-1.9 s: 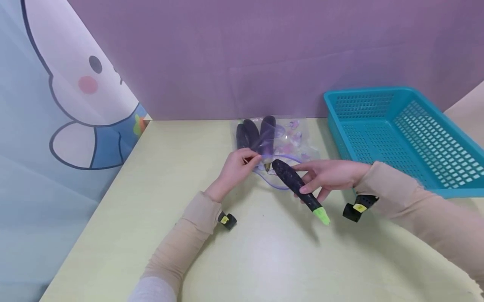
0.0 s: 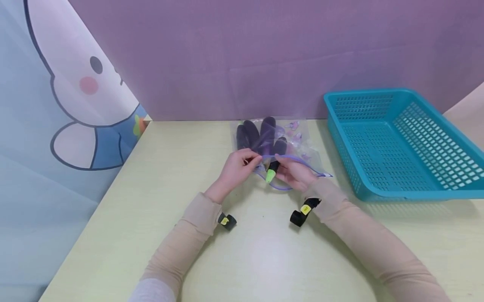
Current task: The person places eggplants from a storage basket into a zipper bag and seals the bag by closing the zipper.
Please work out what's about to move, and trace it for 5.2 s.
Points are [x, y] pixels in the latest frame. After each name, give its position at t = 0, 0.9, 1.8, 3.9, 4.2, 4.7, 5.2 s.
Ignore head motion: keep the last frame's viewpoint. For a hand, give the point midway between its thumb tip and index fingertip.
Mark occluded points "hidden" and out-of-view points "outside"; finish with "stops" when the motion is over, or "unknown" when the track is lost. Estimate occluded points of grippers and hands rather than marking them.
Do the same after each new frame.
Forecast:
dark eggplant with bright green stem: [277, 159] [277, 149] [277, 146] [279, 141] stops
right hand: [273, 157] [275, 146] [277, 143] unknown

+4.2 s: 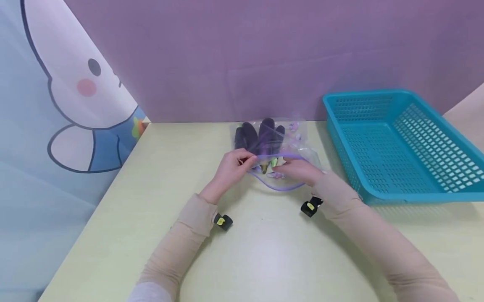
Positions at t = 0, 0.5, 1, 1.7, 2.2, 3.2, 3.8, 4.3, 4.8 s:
left hand: [255, 159] [254, 159] [251, 158] [248, 156] [246, 155] [238, 156] [245, 152] [282, 151] [307, 165]
right hand: [276, 164] [275, 178] [281, 183] [301, 188] [317, 171] [327, 162] [321, 161] stops

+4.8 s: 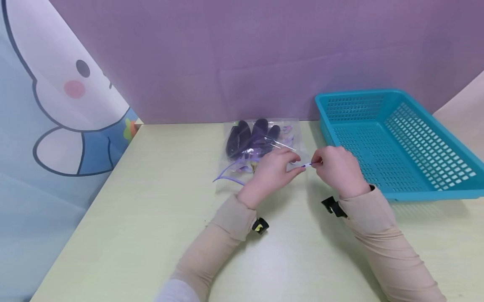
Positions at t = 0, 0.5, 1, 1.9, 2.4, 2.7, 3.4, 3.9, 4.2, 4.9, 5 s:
left hand: [301, 165] [304, 167] [305, 168] [304, 170] [302, 170] [301, 169] [299, 168] [297, 168] [296, 168] [291, 169] [291, 170]

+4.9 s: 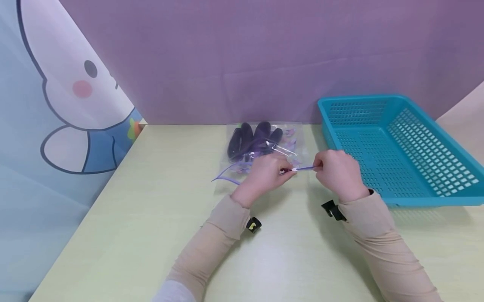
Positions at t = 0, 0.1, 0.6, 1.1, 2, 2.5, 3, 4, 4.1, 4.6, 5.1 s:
left hand: [294, 172] [293, 172] [289, 172] [286, 172] [279, 173] [276, 173] [274, 172] stops

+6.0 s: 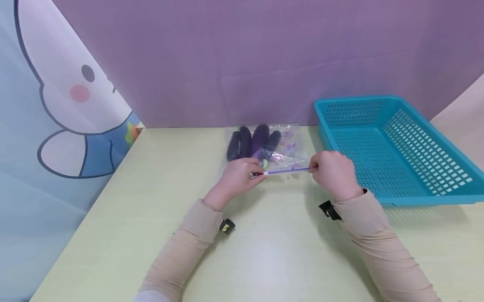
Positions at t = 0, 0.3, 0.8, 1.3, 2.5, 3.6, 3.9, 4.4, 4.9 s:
left hand: [265, 176] [263, 176] [261, 177] [257, 177] [253, 176] [248, 176] [247, 176] [245, 176] [242, 177]

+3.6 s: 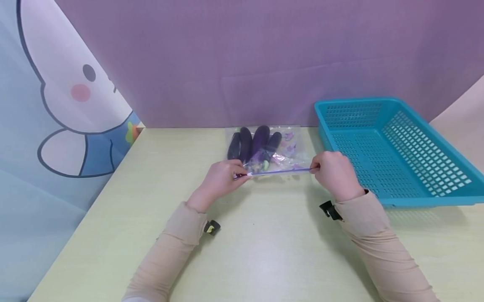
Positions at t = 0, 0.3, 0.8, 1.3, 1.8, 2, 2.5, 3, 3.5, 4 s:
left hand: [248, 176] [247, 177] [245, 176] [242, 177] [238, 177] [237, 177] [233, 176] [230, 175] [228, 173] [225, 172]

